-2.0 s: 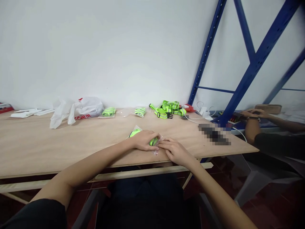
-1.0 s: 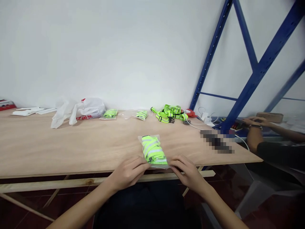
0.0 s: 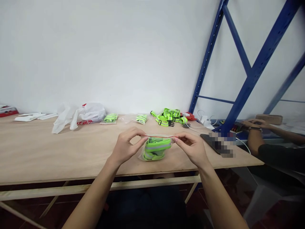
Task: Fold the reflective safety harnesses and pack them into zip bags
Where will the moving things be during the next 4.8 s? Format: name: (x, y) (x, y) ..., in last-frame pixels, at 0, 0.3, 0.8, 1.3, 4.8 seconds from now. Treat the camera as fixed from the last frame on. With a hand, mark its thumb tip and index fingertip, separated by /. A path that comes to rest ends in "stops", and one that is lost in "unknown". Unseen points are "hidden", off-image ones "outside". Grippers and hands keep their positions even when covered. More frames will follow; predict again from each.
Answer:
zip bag with folded neon harness: (156, 148) (156, 151) (157, 152) (152, 152) (127, 123)
neon reflective harness with black buckle: (164, 120) (164, 120) (164, 120) (164, 120) (174, 111)
left hand: (146, 137)/(146, 139) (149, 142)/(150, 144) (157, 150)/(156, 153) (152, 166)/(151, 165) unknown
right hand: (172, 138)/(173, 140) (170, 142)/(170, 144) (167, 147)/(167, 151) (155, 166)/(149, 153) (162, 121)/(162, 123)

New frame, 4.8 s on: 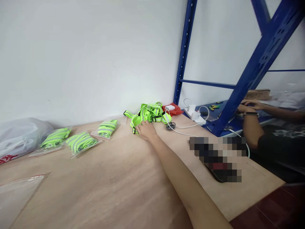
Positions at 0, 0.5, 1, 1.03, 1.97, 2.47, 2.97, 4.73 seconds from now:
neon reflective harness with black buckle: (144, 118) (142, 120) (90, 177) (74, 193) (88, 199) (97, 187) (89, 198) (50, 225)
empty clear zip bag: (17, 204) (17, 204) (17, 204) (17, 204) outside (19, 181) hidden hidden
right hand: (136, 127)/(139, 128) (136, 135)/(136, 132) (72, 200)/(80, 188) (62, 213)/(70, 197) (137, 226)/(127, 207) (155, 191)/(158, 178) (175, 145)/(180, 142) (122, 191)/(117, 175)

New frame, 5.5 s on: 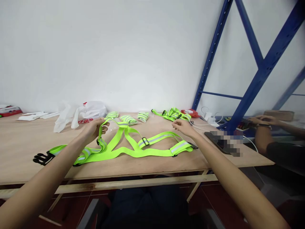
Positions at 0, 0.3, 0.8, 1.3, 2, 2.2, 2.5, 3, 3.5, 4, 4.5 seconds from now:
neon reflective harness with black buckle: (124, 143) (123, 142) (128, 140) (129, 140) (134, 139) (134, 140) (136, 142) (137, 143) (140, 146) (137, 148) (136, 145)
left hand: (107, 120)/(104, 122) (110, 122)/(105, 124) (103, 115)/(97, 117) (104, 112)/(105, 112) (168, 153)/(172, 145) (184, 172)/(186, 154) (184, 181)/(187, 159) (168, 142)/(171, 139) (154, 131)/(155, 125) (151, 137)/(146, 134) (147, 128)/(143, 129)
right hand: (172, 123)/(173, 125) (157, 139)/(155, 133) (175, 125)/(180, 124) (177, 124)/(178, 122) (178, 123)/(180, 124) (178, 124)/(181, 124) (183, 124)/(184, 123) (181, 130)/(179, 129) (182, 131)/(178, 131) (180, 133)/(181, 130) (182, 133)/(183, 130)

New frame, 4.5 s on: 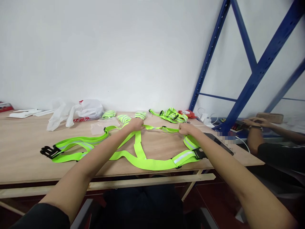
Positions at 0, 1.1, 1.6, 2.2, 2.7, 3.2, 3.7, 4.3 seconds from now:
neon reflective harness with black buckle: (132, 145) (133, 146) (132, 145) (133, 145) (132, 142) (136, 141) (138, 141) (140, 143)
left hand: (144, 127)/(140, 128) (146, 123)/(142, 124) (141, 125)/(141, 124) (148, 123)/(147, 120) (131, 128)/(131, 122) (123, 132)/(121, 130) (122, 119)/(120, 117) (81, 141)/(73, 144)
right hand: (179, 134)/(179, 131) (181, 133)/(181, 130) (182, 133)/(184, 132) (189, 134)/(189, 130) (179, 164)/(174, 152) (178, 155)/(176, 147) (156, 172)/(153, 161) (157, 171)/(155, 159)

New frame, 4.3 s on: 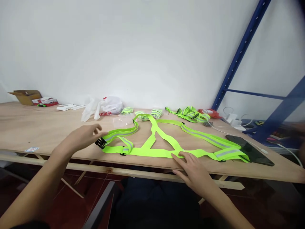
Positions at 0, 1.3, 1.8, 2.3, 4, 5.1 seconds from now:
right hand: (174, 168)/(172, 155) (175, 169)/(170, 156) (250, 154)/(253, 150) (241, 153)/(247, 160) (249, 142)/(255, 146) (242, 143)/(245, 143)

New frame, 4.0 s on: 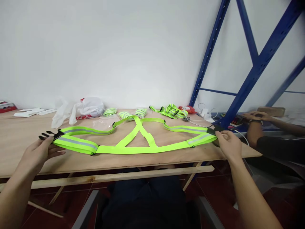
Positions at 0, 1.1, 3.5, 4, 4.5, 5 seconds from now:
left hand: (55, 136)/(60, 136) (59, 141)/(59, 138) (58, 145)/(53, 145) (107, 118)/(105, 116) (140, 155)/(140, 149) (137, 156)/(140, 147)
right hand: (215, 132)/(219, 135) (210, 133)/(212, 133) (212, 137)/(215, 136) (181, 127)/(180, 126) (156, 152)/(154, 149) (160, 153)/(160, 149)

